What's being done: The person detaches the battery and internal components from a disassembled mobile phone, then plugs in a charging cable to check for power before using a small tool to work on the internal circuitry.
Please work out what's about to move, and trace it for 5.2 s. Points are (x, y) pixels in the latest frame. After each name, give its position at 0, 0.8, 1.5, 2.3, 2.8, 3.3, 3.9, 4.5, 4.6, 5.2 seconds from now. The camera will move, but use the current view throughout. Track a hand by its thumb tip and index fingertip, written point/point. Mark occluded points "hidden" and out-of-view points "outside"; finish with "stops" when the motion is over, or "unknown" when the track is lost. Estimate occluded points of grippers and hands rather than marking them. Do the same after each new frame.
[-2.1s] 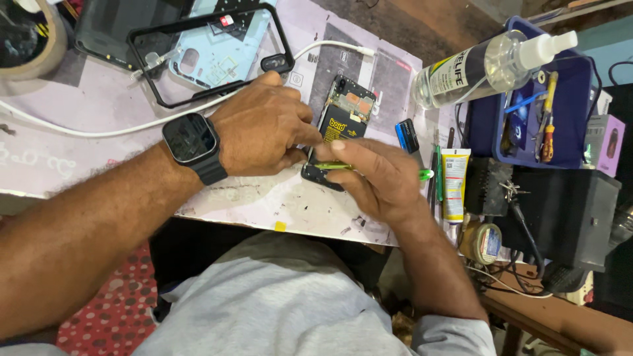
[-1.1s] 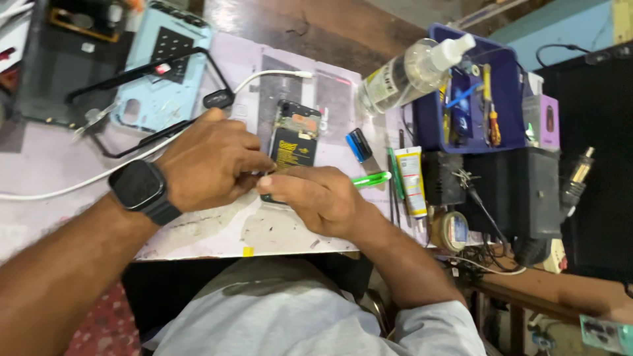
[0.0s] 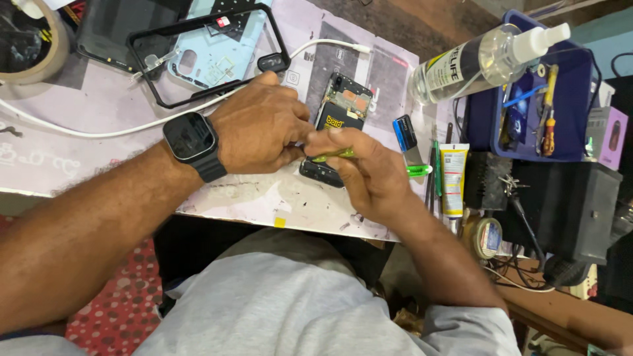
yellow-green precision screwdriver: (336, 154) (338, 153) (339, 151) (311, 18) outside outside (360, 18) (368, 30) (370, 35) (374, 41)
left hand: (299, 157)/(305, 148) (303, 158)/(309, 148) (301, 157)/(309, 146) outside outside outside (282, 61)/(265, 50) (285, 61)/(274, 62) (290, 62)/(279, 59) (292, 66)/(281, 62)
right hand: (335, 157)/(333, 133) (332, 159)/(329, 146) (333, 154)/(335, 131) (294, 34)/outside outside outside (359, 12)/outside (365, 29)/outside (368, 36)/outside (374, 42)/outside

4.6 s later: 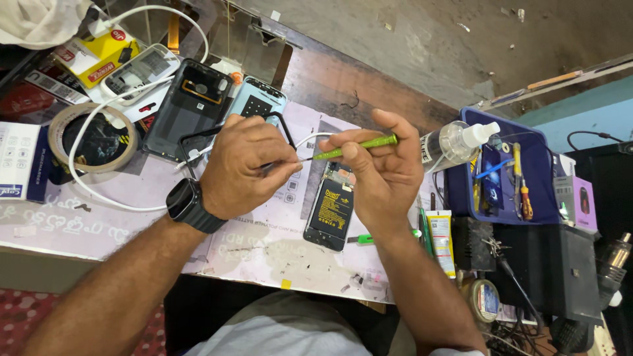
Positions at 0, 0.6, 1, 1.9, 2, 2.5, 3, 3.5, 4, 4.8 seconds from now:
yellow-green precision screwdriver: (352, 147) (355, 152) (352, 156) (387, 272) (384, 271) (378, 264) (377, 262) (377, 261) (375, 253) (364, 256)
left hand: (299, 166)/(291, 165) (300, 169)/(293, 167) (300, 167)/(291, 169) (300, 256)/(310, 240) (299, 255)/(309, 239) (298, 253)/(308, 237) (298, 253)/(306, 238) (299, 254)/(307, 238) stops
right hand: (350, 148)/(374, 116) (355, 152)/(379, 119) (350, 156)/(375, 123) (377, 271)/(387, 253) (373, 269)/(385, 251) (368, 266)/(382, 246) (369, 265)/(382, 246) (368, 262)/(381, 243) (370, 255)/(379, 233) (368, 261)/(370, 248)

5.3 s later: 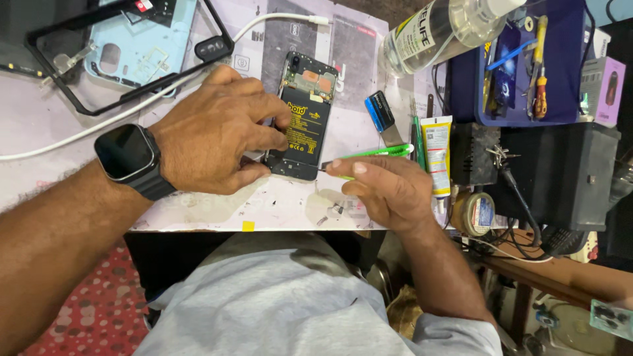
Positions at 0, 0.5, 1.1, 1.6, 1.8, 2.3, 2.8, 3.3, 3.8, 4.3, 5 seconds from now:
yellow-green precision screwdriver: (346, 178) (344, 175) (345, 174) (345, 174) (347, 174) (352, 175) (352, 180) (355, 176) (362, 174) (355, 184) (364, 177)
right hand: (342, 186)/(356, 167) (349, 179)/(360, 159) (338, 186)/(349, 169) (338, 183)/(349, 164) (354, 177)/(354, 164) (344, 176)/(356, 158) (346, 177)/(359, 162) (351, 176)/(359, 155) (349, 171)/(364, 152) (351, 179)/(353, 163) (354, 176)/(360, 165)

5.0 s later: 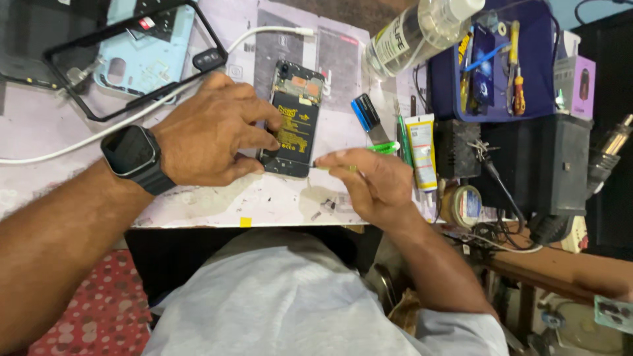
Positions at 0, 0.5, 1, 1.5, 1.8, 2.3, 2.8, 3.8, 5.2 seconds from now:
yellow-green precision screwdriver: (346, 168) (388, 138) (372, 134) (214, 12) outside outside outside outside outside
bright green utility knife: (378, 149) (378, 149) (344, 164) (301, 160) hidden hidden hidden hidden hidden
left hand: (255, 175)/(270, 152) (252, 175)/(265, 151) (263, 180)/(263, 156) outside outside outside outside outside (157, 30)/(150, 28)
right hand: (338, 169)/(341, 156) (368, 145)/(372, 130) (367, 148)/(376, 137) (209, 17)/outside outside outside outside outside outside

